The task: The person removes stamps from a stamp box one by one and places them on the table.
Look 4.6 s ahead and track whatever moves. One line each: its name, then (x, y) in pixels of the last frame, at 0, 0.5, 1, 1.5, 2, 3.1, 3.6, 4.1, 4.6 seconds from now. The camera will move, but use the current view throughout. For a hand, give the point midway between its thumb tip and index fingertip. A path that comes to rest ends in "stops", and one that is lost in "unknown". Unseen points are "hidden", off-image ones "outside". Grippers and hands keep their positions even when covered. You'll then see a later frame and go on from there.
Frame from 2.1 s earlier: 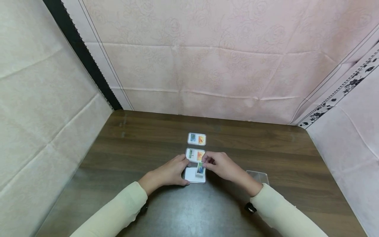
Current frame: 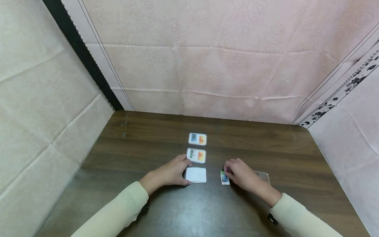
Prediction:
left hand: (189, 176) (190, 176) (189, 176) (189, 176) (190, 176) (208, 164) (221, 165) (237, 169) (248, 176)
right hand: (224, 173) (225, 173) (225, 173) (225, 173) (225, 172) (237, 168) (246, 167) (254, 173) (258, 179)

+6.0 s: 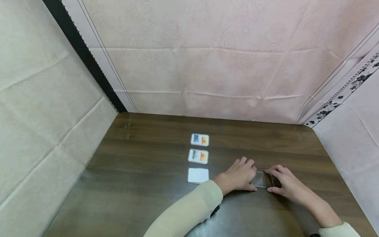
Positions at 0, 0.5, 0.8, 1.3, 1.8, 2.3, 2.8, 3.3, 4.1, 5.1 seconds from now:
clear plastic box lid: (262, 180) (263, 180) (262, 180) (262, 179) (257, 176) (248, 174) (237, 172) (226, 170) (208, 171) (198, 175)
left hand: (254, 182) (254, 182) (254, 181) (254, 179) (249, 176) (239, 173) (230, 171) (219, 170) (203, 171) (193, 174)
right hand: (264, 181) (265, 181) (265, 181) (265, 181) (260, 178) (251, 176) (241, 174) (230, 172) (213, 173) (202, 176)

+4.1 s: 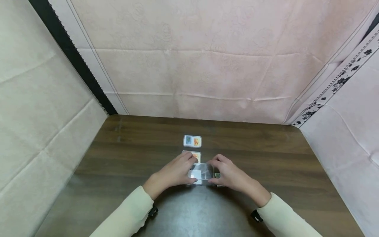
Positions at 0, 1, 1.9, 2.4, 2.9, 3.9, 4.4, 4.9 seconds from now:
clear plastic box lid: (201, 172) (191, 176) stops
left hand: (196, 172) (186, 176) stops
right hand: (206, 174) (195, 177) stops

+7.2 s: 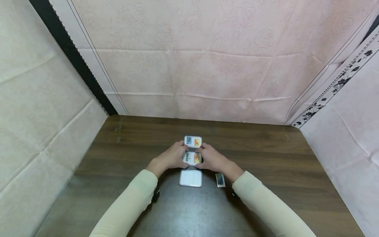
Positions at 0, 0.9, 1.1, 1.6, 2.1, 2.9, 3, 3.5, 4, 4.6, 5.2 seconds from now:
clear plastic box lid: (192, 158) (192, 158) (193, 157) (193, 157) (194, 157) (197, 156) (198, 156) (206, 155) (218, 153) (233, 154) (246, 156)
right hand: (194, 160) (194, 160) (194, 159) (194, 159) (194, 159) (199, 157) (200, 157) (208, 157) (220, 155) (235, 155) (248, 158)

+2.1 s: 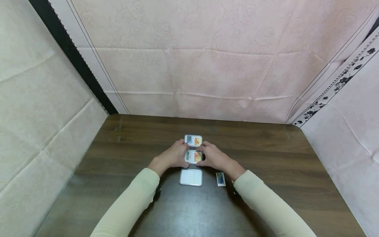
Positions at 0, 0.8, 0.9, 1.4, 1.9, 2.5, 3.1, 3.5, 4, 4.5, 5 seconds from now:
clear plastic box lid: (194, 156) (197, 155) (198, 155) (206, 154) (218, 153) (234, 153) (247, 155) (253, 157) stops
right hand: (195, 158) (199, 156) (201, 157) (209, 156) (221, 154) (236, 154) (249, 157) (255, 158) stops

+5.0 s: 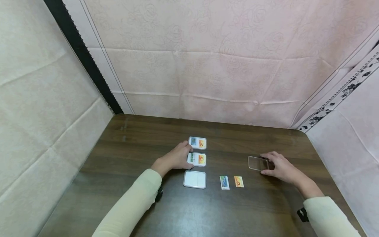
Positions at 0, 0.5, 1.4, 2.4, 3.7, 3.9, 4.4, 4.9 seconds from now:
right hand: (259, 163) (253, 158) (226, 151) (204, 158) stops

